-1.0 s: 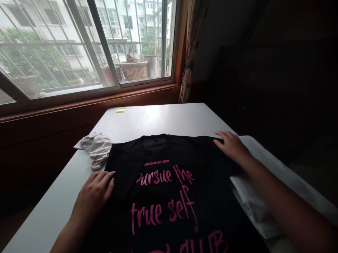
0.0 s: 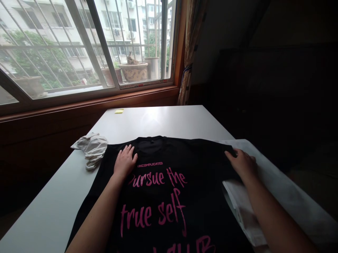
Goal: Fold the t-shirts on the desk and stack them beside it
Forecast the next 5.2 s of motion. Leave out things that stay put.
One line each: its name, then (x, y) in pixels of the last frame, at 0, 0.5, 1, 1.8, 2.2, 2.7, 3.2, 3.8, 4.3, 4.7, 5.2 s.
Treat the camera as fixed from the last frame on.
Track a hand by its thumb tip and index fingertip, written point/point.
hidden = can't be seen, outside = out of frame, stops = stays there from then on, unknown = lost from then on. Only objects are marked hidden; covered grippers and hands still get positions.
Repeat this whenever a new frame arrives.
black t-shirt with pink lettering: (156, 201) (155, 200) (155, 201) (153, 200) (153, 201) (153, 201) (153, 201) (153, 201) (153, 201) (153, 202) (139, 215)
crumpled white cloth: (92, 149) (92, 149) (92, 149) (92, 149) (92, 149) (92, 149) (92, 149) (92, 140) (85, 141) stops
left hand: (136, 154)/(134, 147) (135, 155)/(134, 148) (135, 155)/(135, 148) (135, 155)/(135, 148) (135, 155)/(136, 148) (135, 155)/(136, 148) (117, 160)/(118, 152) (95, 152)/(99, 147) (101, 170)/(98, 161) (98, 185)/(97, 172) (52, 228)/(55, 215)
right hand: (226, 151)/(232, 150) (229, 149)/(231, 148) (217, 140)/(216, 136) (207, 172)/(201, 169) (207, 160)/(201, 152) (177, 162)/(181, 151) (178, 162)/(181, 151) (177, 162)/(180, 151) (178, 162)/(181, 151) (178, 163)/(180, 152) (157, 168)/(158, 154)

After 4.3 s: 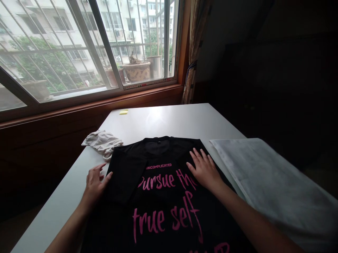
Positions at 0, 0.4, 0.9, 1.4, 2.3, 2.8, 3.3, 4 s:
black t-shirt with pink lettering: (164, 202) (164, 205) (150, 218) (144, 214) (144, 211) (141, 212) (129, 206) (138, 206)
left hand: (111, 173)/(107, 164) (108, 188)/(106, 175) (65, 233)/(68, 219) (59, 231)/(62, 218) (88, 180)/(87, 178) (64, 184)/(65, 183) (23, 186)/(17, 186) (82, 218)/(89, 199)
right hand: (188, 163)/(190, 152) (188, 164)/(190, 152) (167, 170)/(167, 156) (153, 158)/(153, 146) (179, 161)/(181, 160) (174, 150)/(174, 149) (150, 122)/(146, 116) unknown

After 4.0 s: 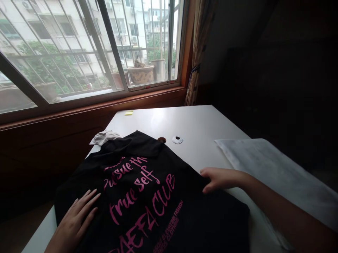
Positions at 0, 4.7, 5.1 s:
black t-shirt with pink lettering: (145, 204) (179, 191) (180, 194)
left hand: (94, 212)/(100, 195) (93, 164)/(92, 160) (126, 151)/(126, 147)

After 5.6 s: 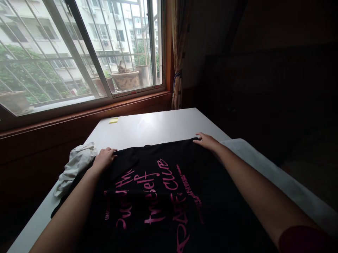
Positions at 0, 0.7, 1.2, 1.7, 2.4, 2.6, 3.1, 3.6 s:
black t-shirt with pink lettering: (166, 202) (161, 192) stops
left hand: (116, 156)/(117, 151) (118, 143)/(119, 142) (134, 155)/(135, 147) (140, 167)/(140, 156) (124, 157)/(122, 148) (111, 151)/(109, 148) (103, 149)/(103, 146) (112, 146)/(113, 142)
right hand: (194, 141)/(195, 135) (196, 129)/(194, 127) (173, 140)/(172, 134) (161, 160)/(160, 150) (177, 146)/(178, 139) (177, 146)/(178, 139) unknown

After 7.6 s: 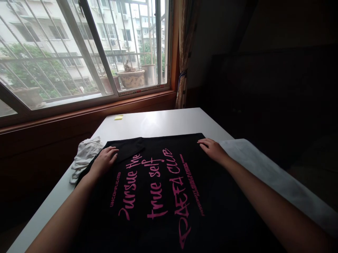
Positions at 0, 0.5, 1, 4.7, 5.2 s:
black t-shirt with pink lettering: (162, 194) (162, 190) (161, 189) (161, 209) (152, 217)
left hand: (117, 154)/(119, 151) (117, 144)/(119, 140) (114, 141)/(116, 141) (74, 227)/(65, 212) unknown
right hand: (201, 144)/(197, 144) (198, 137)/(194, 132) (200, 132)/(197, 133) (258, 216)/(262, 211) unknown

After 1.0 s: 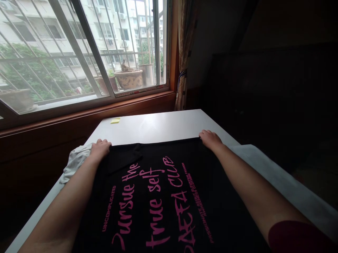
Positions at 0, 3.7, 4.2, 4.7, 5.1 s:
black t-shirt with pink lettering: (161, 202) (162, 236) (151, 250) outside outside
left hand: (109, 149)/(111, 149) outside/(47, 241) unknown
right hand: (203, 137)/(200, 138) (279, 246)/(281, 236) unknown

